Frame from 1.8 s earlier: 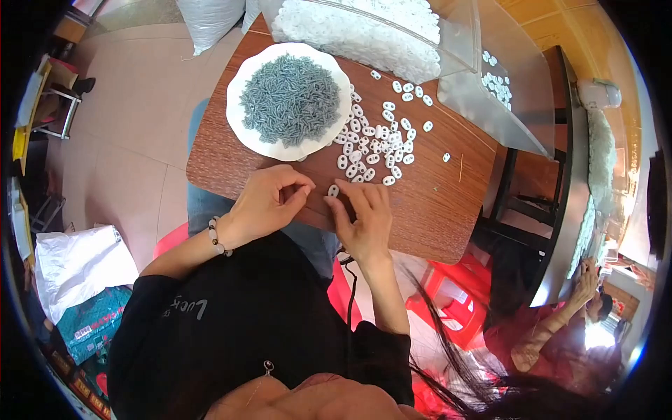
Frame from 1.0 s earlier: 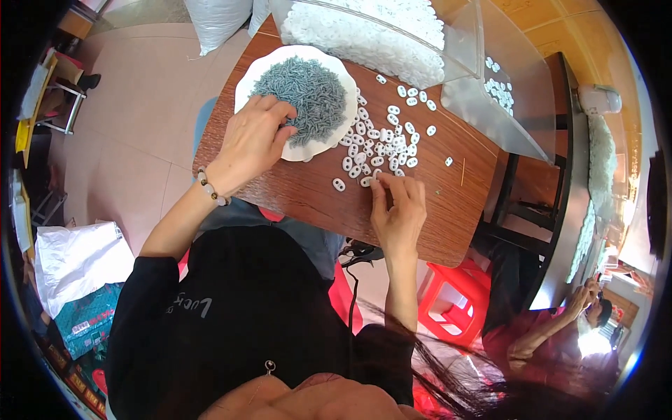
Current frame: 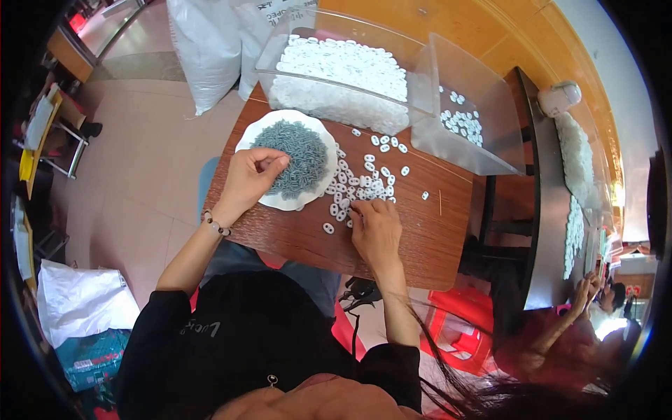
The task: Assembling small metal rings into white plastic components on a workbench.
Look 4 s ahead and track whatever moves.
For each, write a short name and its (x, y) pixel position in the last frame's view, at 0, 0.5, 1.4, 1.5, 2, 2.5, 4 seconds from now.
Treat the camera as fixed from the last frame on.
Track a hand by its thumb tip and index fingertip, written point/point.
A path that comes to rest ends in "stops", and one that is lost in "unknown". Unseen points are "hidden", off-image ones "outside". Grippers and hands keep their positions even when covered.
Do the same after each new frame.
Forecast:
white two-hole plastic insert: hidden hidden hidden (357, 199) (340, 231) (338, 233) (334, 231)
left hand: (285, 162)/(287, 163) (282, 155)/(280, 158) (307, 186)/(308, 187) (311, 193)/(313, 194) (329, 223)/(332, 228) (328, 226)/(330, 230) (323, 220)/(331, 231)
right hand: (356, 213)/(357, 206) (353, 210)/(354, 205) (353, 204)/(356, 203) (361, 202)/(364, 201) (344, 232)/(341, 224) stops

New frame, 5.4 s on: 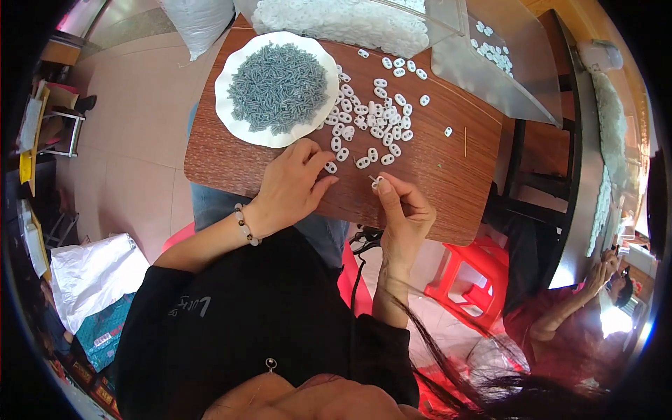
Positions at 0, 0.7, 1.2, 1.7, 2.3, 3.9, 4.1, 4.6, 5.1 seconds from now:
white oval two-hole plastic shell: (331, 167) (329, 175) (338, 183) (335, 189) (328, 178) (330, 204) (333, 211) (329, 228) (327, 243)
white two-hole plastic insert: (377, 184) (363, 186) (350, 182) (345, 177) (345, 190) (336, 210) (339, 217) (335, 232) (332, 245)
small grey metal spring: (372, 178) (357, 181) (345, 178) (340, 173) (339, 186) hidden hidden hidden hidden
left hand: (332, 180)/(331, 159) (330, 187)/(332, 167) (339, 187)/(339, 176) (332, 186)/(335, 183) (319, 176)/(329, 175) (322, 204)/(330, 201) (325, 211)/(333, 209) (323, 231)/(329, 230) (322, 243)/(330, 242)
right hand: (382, 185)/(384, 176) (369, 187)/(370, 179) (359, 183)/(350, 174) (356, 177)/(346, 169) (352, 192)/(352, 185) (334, 213)/(336, 185) (337, 226)/(329, 191) (338, 244)/(322, 205) (325, 254)/(317, 225)

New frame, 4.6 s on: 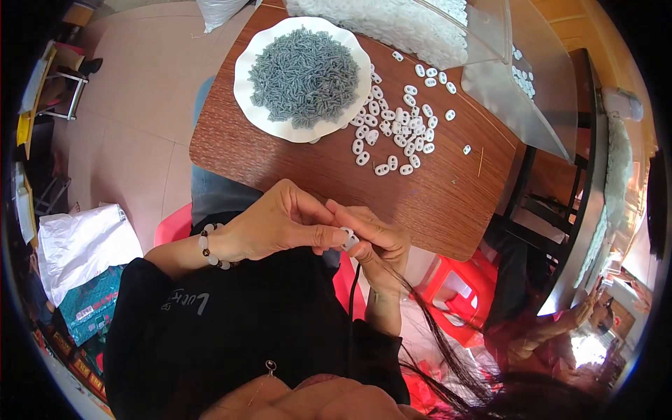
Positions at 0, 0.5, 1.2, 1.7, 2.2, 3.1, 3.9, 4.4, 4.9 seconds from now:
white oval two-hole plastic shell: (348, 237) (344, 254) (348, 258) (358, 230) (361, 199) (360, 203) (564, 131) hidden hidden
white two-hole plastic insert: (352, 241) (348, 254) (350, 259) (360, 231) (362, 200) (361, 204) (565, 132) hidden hidden
left hand: (340, 239)/(344, 237) (339, 253)/(345, 251) (344, 255)/(350, 256) (352, 231)/(354, 239) (351, 187)/(356, 204) (351, 192)/(356, 206) (325, 181)/(337, 191) (312, 175)/(318, 190) (318, 181)/(323, 197)
right hand: (355, 256)/(340, 211) (340, 264)/(334, 232) (346, 258)/(336, 239) (363, 241)/(349, 212) (388, 207)/(353, 175) (384, 202)/(352, 183) (557, 132)/(564, 128) (474, 148)/(475, 146) (399, 178)/(401, 160)

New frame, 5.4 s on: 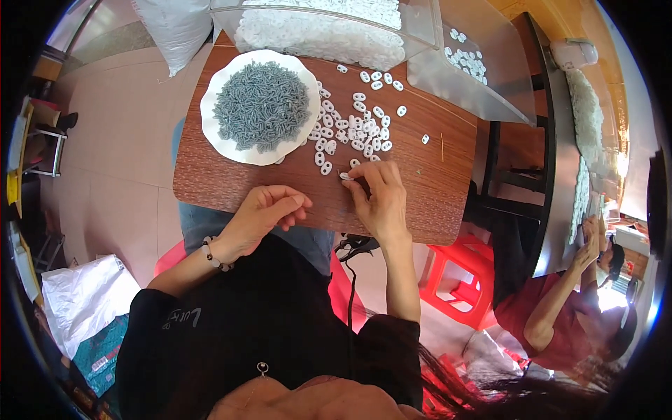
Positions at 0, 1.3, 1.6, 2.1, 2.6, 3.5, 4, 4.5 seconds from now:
white oval two-hole plastic shell: (344, 176) (293, 201) (295, 204) hidden hidden hidden hidden hidden
white two-hole plastic insert: (331, 147) (331, 147) (331, 147) (331, 147) (321, 146) (340, 203) (365, 199) (365, 194)
left hand: (300, 198)/(309, 207) (297, 189)/(304, 198) (298, 192)/(304, 201) (299, 188)/(304, 195) (312, 170)/(312, 150) (330, 201)/(334, 212) (332, 175)/(331, 169) (337, 171)/(339, 166)
right hand: (353, 182)/(356, 174) (367, 149)/(364, 140) (336, 153)/(340, 145) (330, 153)/(334, 142) (331, 153)/(337, 149) (340, 205)/(341, 193) (370, 196)/(368, 192) (366, 195)/(363, 187)

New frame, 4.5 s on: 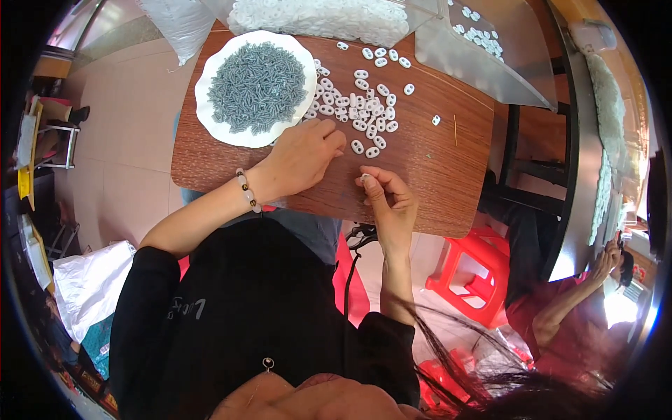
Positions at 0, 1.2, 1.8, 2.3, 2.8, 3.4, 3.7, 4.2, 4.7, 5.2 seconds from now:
white oval two-hole plastic shell: hidden hidden (306, 162) (302, 161) (303, 167) (311, 175) (308, 174) (312, 178) (312, 178) (312, 185)
white two-hole plastic insert: (364, 177) (331, 168) (328, 169) (329, 165) (336, 169) (321, 186) (322, 187) (320, 188) (319, 185) (311, 187)
small grey metal spring: hidden (329, 164) (328, 164) (327, 163) (333, 166) (323, 179) (324, 181) (321, 184) (321, 182) hidden
left hand: (338, 153)/(339, 148) (324, 161)/(317, 161) (322, 163)/(315, 162) (322, 160)/(317, 164) (297, 162)/(313, 156) (299, 170)/(314, 166) (298, 170)/(309, 171) (300, 176)/(310, 173) (302, 177)/(309, 173) (305, 188)/(311, 180)
right hand: (367, 179)/(365, 170) (338, 168)/(339, 166) (334, 170)/(335, 167) (336, 168)/(337, 166) (345, 169)/(345, 167) (339, 182)/(336, 179) (337, 185)/(338, 180) (333, 189)/(333, 185) (332, 186)/(333, 184) (323, 191)/(326, 187)

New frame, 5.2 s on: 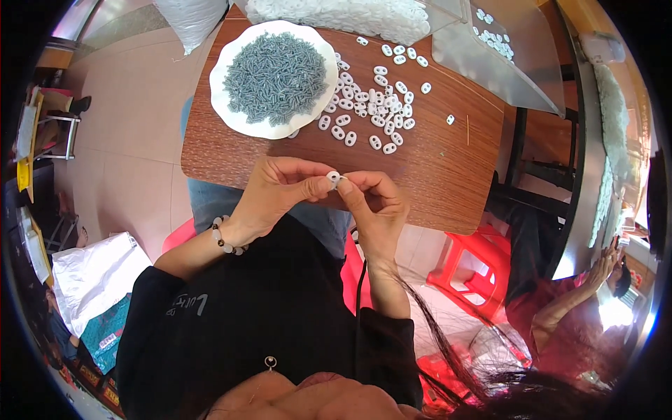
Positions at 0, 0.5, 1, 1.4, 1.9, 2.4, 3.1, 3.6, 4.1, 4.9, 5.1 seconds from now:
white oval two-hole plastic shell: (333, 180) (338, 201) (340, 215) (339, 210) (336, 208) (338, 213) (337, 223) (337, 229) (340, 229) (351, 198) (350, 192)
white two-hole plastic insert: (340, 182) (344, 206) (345, 220) (345, 215) (340, 215) (343, 219) (341, 226) (340, 230) (342, 230) (352, 199) (352, 193)
left hand: (327, 182)/(332, 174) (330, 200)/(336, 196) (335, 214)/(336, 219) (331, 212)/(335, 212) (329, 209)/(331, 211) (331, 214)/(333, 217) (331, 222)/(330, 225) (332, 228)/(335, 228) (337, 227)/(344, 228) (347, 198)/(353, 206) (347, 183)/(354, 197)
right hand: (344, 186)/(347, 181) (345, 211)/(342, 173) (343, 236)/(324, 191) (348, 222)/(345, 203) (339, 220)/(349, 218) (340, 225)/(338, 191) (334, 240)/(329, 202) (331, 243)/(329, 209) (335, 240)/(334, 212) (346, 205)/(344, 185) (358, 196)/(346, 174)

